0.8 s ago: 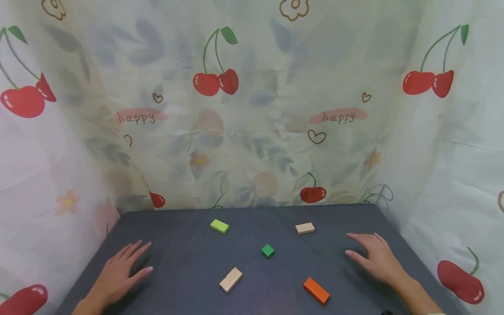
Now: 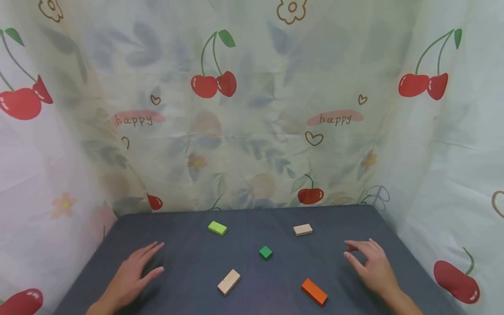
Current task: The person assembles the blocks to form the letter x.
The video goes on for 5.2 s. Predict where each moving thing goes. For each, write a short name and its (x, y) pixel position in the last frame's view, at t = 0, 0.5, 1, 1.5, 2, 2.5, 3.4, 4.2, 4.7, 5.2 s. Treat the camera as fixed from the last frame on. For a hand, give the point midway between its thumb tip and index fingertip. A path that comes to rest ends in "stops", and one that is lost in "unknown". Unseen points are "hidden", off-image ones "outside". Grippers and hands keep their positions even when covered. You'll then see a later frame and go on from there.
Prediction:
orange rectangular block: (314, 291) (314, 291) (314, 291) (314, 291) (314, 291) (314, 291) (314, 291) (312, 287) (312, 284) (310, 281)
left hand: (168, 251) (180, 255) (195, 253) (215, 248) (229, 248) (241, 249) (257, 246) (259, 245) (263, 245) (265, 244)
right hand: (342, 245) (335, 254) (324, 261) (310, 265) (304, 270) (300, 274) (302, 284) (301, 283) (302, 279) (300, 277)

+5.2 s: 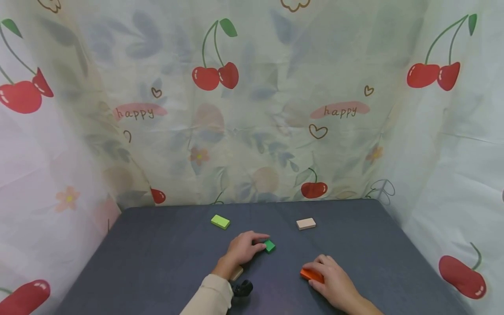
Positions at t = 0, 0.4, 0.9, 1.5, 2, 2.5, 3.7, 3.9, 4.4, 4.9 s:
orange rectangular block: (313, 276) (309, 274) (305, 274) (302, 274) (294, 267) (289, 262) (280, 256) stops
right hand: (303, 271) (299, 269) (296, 267) (293, 267) (285, 261) (281, 256) (274, 252) stops

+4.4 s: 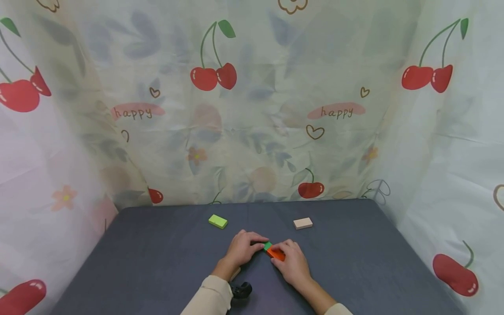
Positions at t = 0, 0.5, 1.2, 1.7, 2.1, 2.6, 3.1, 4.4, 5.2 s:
left hand: (266, 238) (265, 239) (267, 244) (267, 248) (268, 249) (271, 252) (273, 255) stops
right hand: (271, 251) (271, 248) (276, 246) (274, 250) (275, 250) (279, 244) (285, 239) (294, 228) (294, 224)

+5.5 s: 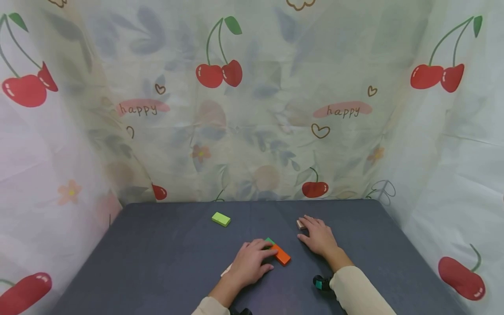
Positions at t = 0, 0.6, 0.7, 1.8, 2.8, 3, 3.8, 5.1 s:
pale pinkish wooden block: (302, 223) (301, 229) (300, 229) (290, 236) (280, 239) (279, 239) (276, 238) (277, 235)
right hand: (297, 224) (297, 226) (296, 227) (286, 233) (277, 236) (277, 235) (275, 233) (275, 230)

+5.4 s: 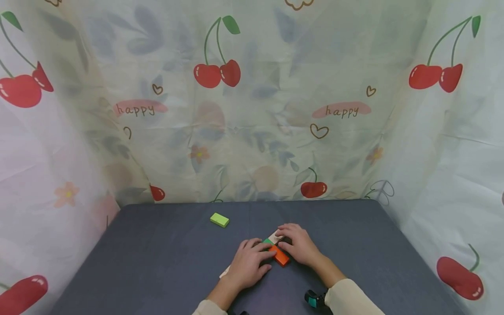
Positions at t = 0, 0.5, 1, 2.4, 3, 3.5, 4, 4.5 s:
natural wooden block: (224, 272) (224, 272) (224, 272) (224, 272) (224, 272) (224, 272) (224, 272) (234, 278)
left hand: (274, 255) (274, 255) (271, 252) (255, 253) (253, 258) (249, 263) (246, 266) (241, 269)
right hand: (276, 236) (275, 243) stops

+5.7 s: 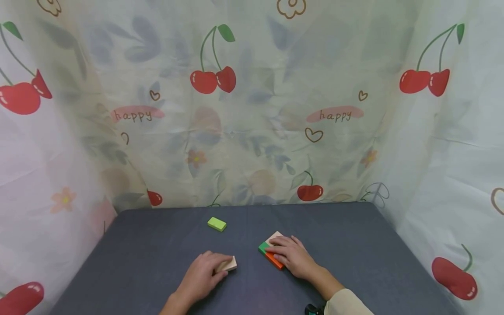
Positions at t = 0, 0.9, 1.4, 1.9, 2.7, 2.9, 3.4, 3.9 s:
natural wooden block: (227, 265) (235, 265) (240, 260) (248, 259) (253, 257) stops
left hand: (232, 262) (239, 260) (245, 256) (252, 254) (257, 253) stops

